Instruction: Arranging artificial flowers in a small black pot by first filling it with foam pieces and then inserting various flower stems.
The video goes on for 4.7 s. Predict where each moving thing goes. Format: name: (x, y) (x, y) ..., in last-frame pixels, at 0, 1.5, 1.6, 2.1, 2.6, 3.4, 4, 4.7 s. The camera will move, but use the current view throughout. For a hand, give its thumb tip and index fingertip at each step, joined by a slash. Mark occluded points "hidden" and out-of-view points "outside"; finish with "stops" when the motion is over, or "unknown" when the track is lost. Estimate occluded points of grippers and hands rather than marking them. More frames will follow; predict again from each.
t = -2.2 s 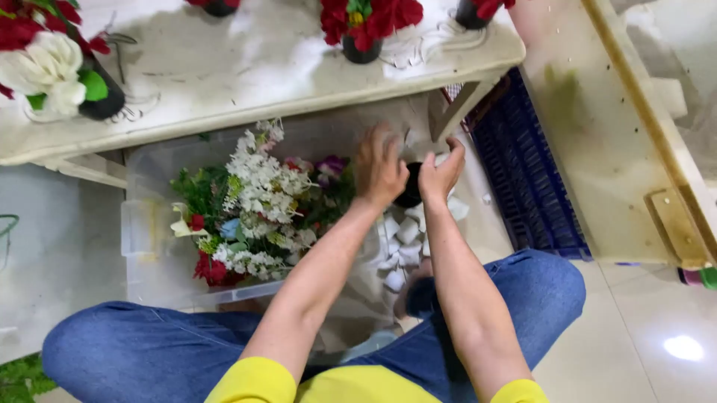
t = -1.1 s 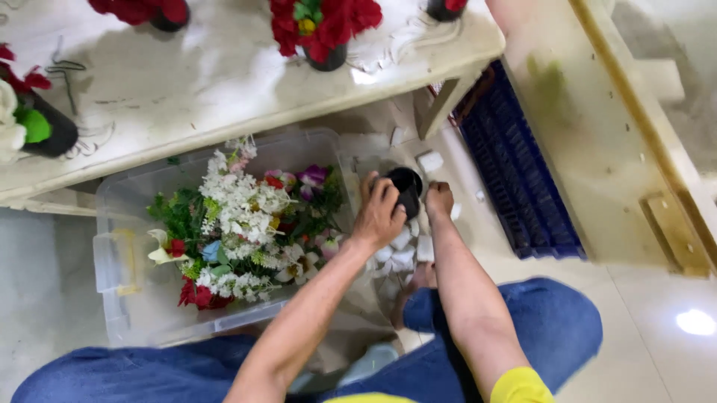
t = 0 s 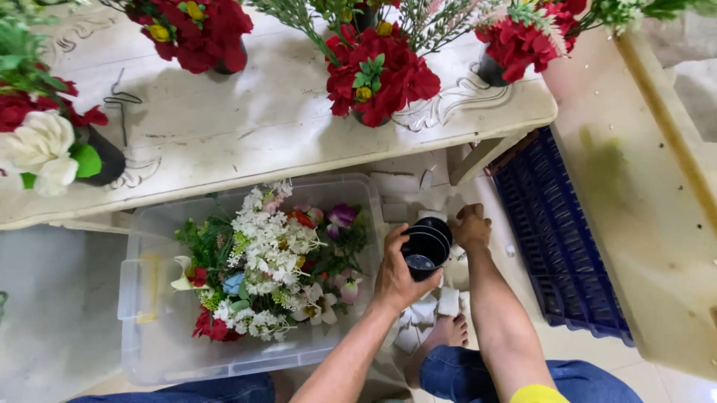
small black plastic pot: (423, 250) (440, 264) (437, 263) (436, 267) (439, 260) stops
white speckled foam cube: (431, 215) (437, 255) (431, 252) (434, 261) stops
left hand: (440, 269)/(408, 235) (451, 282)/(433, 240) (450, 278)/(428, 238) (453, 282)/(436, 242) (452, 281)/(435, 253) (449, 277)/(426, 252) stops
right hand: (448, 223)/(459, 220) (431, 259)/(442, 235) (438, 255)/(444, 246) (440, 268)/(444, 247) (466, 237)/(467, 233) (427, 293)/(435, 266) (417, 288)/(426, 275) (451, 273)/(451, 266)

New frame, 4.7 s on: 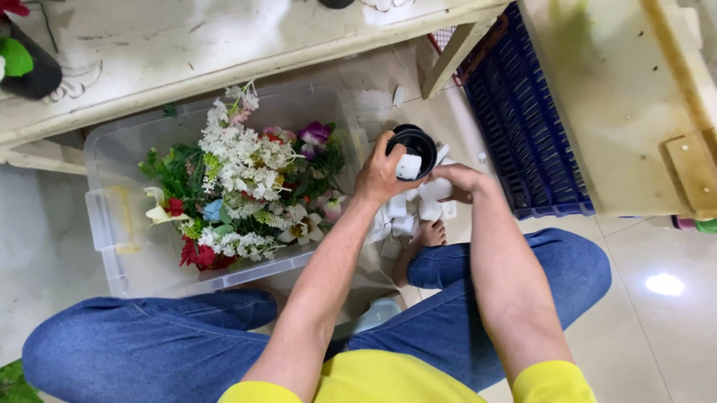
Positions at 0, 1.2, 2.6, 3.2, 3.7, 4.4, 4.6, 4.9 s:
small black plastic pot: (410, 153) (412, 154) (402, 144) (351, 152) (349, 165) (343, 164) stops
white speckled foam cube: (409, 167) (410, 170) (390, 149) (336, 153) (337, 164) (330, 164) stops
rough white foam chunk: (435, 189) (423, 145) (413, 135) (364, 148) (360, 159) (355, 157) stops
left hand: (422, 174)/(402, 153) (418, 181)/(407, 153) (412, 172)/(387, 121) (347, 160)/(339, 126) (352, 169)/(340, 133) (344, 162)/(333, 138) (351, 164)/(339, 137) (347, 162)/(334, 134)
right hand: (425, 178)/(426, 173) (422, 153)/(424, 142) (405, 128)/(402, 112) (351, 142)/(349, 122) (358, 144)/(354, 133) (352, 172)/(349, 139) (349, 178)/(347, 139) (352, 177)/(354, 128)

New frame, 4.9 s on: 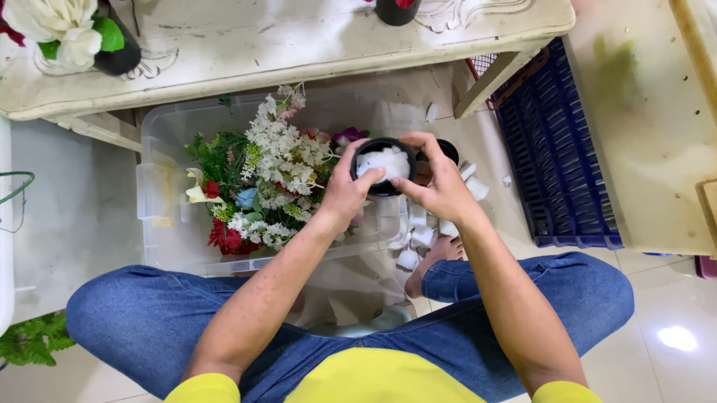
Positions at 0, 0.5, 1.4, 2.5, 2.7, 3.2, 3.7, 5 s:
small black plastic pot: (383, 167) (396, 186) (386, 169) (375, 160) (376, 159) (376, 157) (370, 154) (362, 150)
white speckled foam cube: (371, 166) (388, 185) (375, 167) (369, 172) (371, 172) (371, 170) (365, 167) (359, 163)
rough white foam chunk: (395, 162) (398, 177) (400, 164) (383, 148) (384, 147) (385, 145) (378, 142) (370, 137)
left hand: (386, 168)/(375, 140) (402, 194)/(395, 160) (390, 167)/(380, 148) (374, 149)/(368, 143) (376, 147)/(371, 141) (377, 146)/(372, 140) (371, 142)/(362, 138) (360, 138)/(358, 139)
right hand: (392, 183)/(400, 137) (399, 199)/(398, 154) (400, 170)/(400, 143) (411, 209)/(421, 199) (415, 217)/(425, 204) (414, 219)/(416, 203) (413, 206)/(424, 199) (406, 205)/(405, 205)

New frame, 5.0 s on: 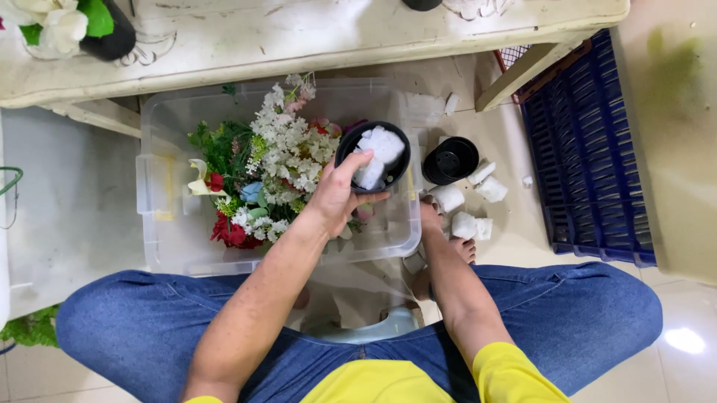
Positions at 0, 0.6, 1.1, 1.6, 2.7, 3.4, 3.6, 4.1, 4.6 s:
white speckled foam cube: (369, 171) (370, 172) (371, 169) (371, 172) (363, 173) (363, 170) (371, 173) (365, 181) (365, 187)
rough white foam chunk: (382, 143) (384, 144) (385, 141) (386, 143) (375, 145) (377, 143) (385, 146) (379, 154) (378, 159)
left hand: (372, 146)/(368, 143) (375, 148)/(371, 146) (376, 144)/(373, 144) (377, 148)/(374, 143) (364, 150)/(360, 146) (368, 145)/(363, 144) (375, 149)/(370, 143) (374, 162)/(362, 143) (373, 167)/(362, 146)
right hand: (414, 206)/(413, 205) (411, 199)/(416, 194) (413, 194)/(426, 197) (415, 204)/(421, 196) (413, 192)/(414, 195) (418, 194)/(418, 200) (416, 191)/(422, 190) (436, 205)/(438, 196) (416, 203)/(419, 195)

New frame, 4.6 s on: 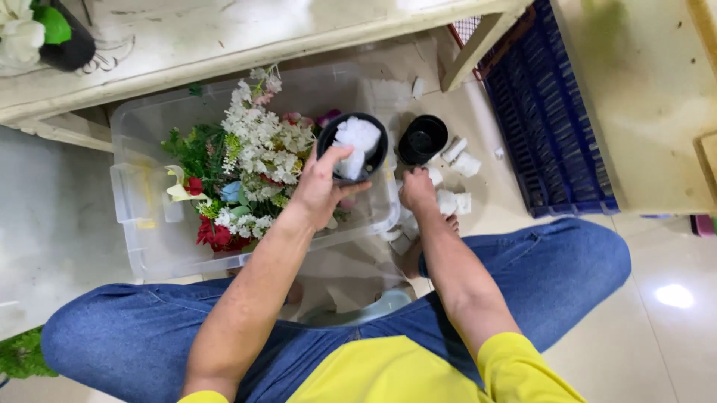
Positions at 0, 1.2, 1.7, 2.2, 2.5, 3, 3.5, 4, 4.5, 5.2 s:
small black plastic pot: (352, 147) (365, 144) (369, 149) (370, 149) (369, 149) (368, 145) (365, 146) (362, 146) stops
white speckled foam cube: (348, 163) (361, 160) (365, 164) (366, 166) (365, 165) (363, 161) (361, 162) (359, 162) stops
rough white foam chunk: (358, 134) (372, 130) (377, 135) (378, 136) (377, 136) (374, 131) (372, 133) (369, 133) (367, 134) (361, 133)
left hand: (353, 140)/(342, 125) (365, 138)/(361, 127) (370, 143)/(362, 127) (369, 145)/(363, 131) (369, 147)/(362, 130) (365, 142)/(359, 128) (363, 142)/(358, 132) (362, 141)/(356, 132) (360, 141)/(354, 132) (352, 137)/(350, 128)
right hand: (404, 186)/(407, 178) (401, 177)/(401, 170) (425, 195)/(444, 181) (409, 217)/(415, 203) (426, 203)/(430, 195) (416, 199)/(422, 202) (409, 225)/(410, 205) (431, 200)/(437, 190) (404, 212)/(404, 195) (444, 185)/(447, 175)

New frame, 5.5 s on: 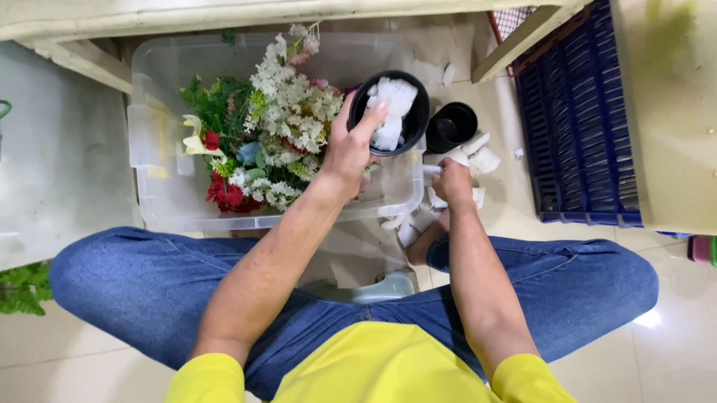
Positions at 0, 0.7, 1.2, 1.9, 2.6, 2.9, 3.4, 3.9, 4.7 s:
small black plastic pot: (389, 113) (391, 112) (393, 115) (392, 115) (398, 107) (398, 121) (410, 122) (407, 127) (411, 130)
white speckled foam cube: (385, 132) (387, 132) (389, 132) (390, 132) (398, 124) (402, 134) (417, 130) (414, 137) (414, 144)
rough white foam chunk: (393, 95) (397, 97) (400, 98) (396, 97) (391, 91) (385, 105) (395, 112) (389, 120) (393, 121)
large white foam block: hidden hidden hidden (425, 175) (478, 97) (456, 105) (455, 87) (446, 96) (437, 108)
left hand: (386, 99)/(378, 86) (389, 101)/(386, 93) (393, 101)/(386, 92) (390, 100)/(382, 90) (390, 103)/(377, 95) (404, 104)/(381, 94) (406, 110)/(383, 108) (412, 120)/(395, 106) (415, 128)/(398, 111)
right hand: (432, 177)/(439, 167) (390, 190)/(397, 182) (411, 185)/(416, 176) (413, 178)/(416, 169) (469, 128)/(476, 71) (454, 114)/(462, 90) (451, 104)/(482, 53) (443, 112)/(473, 73) (429, 115)/(435, 96)

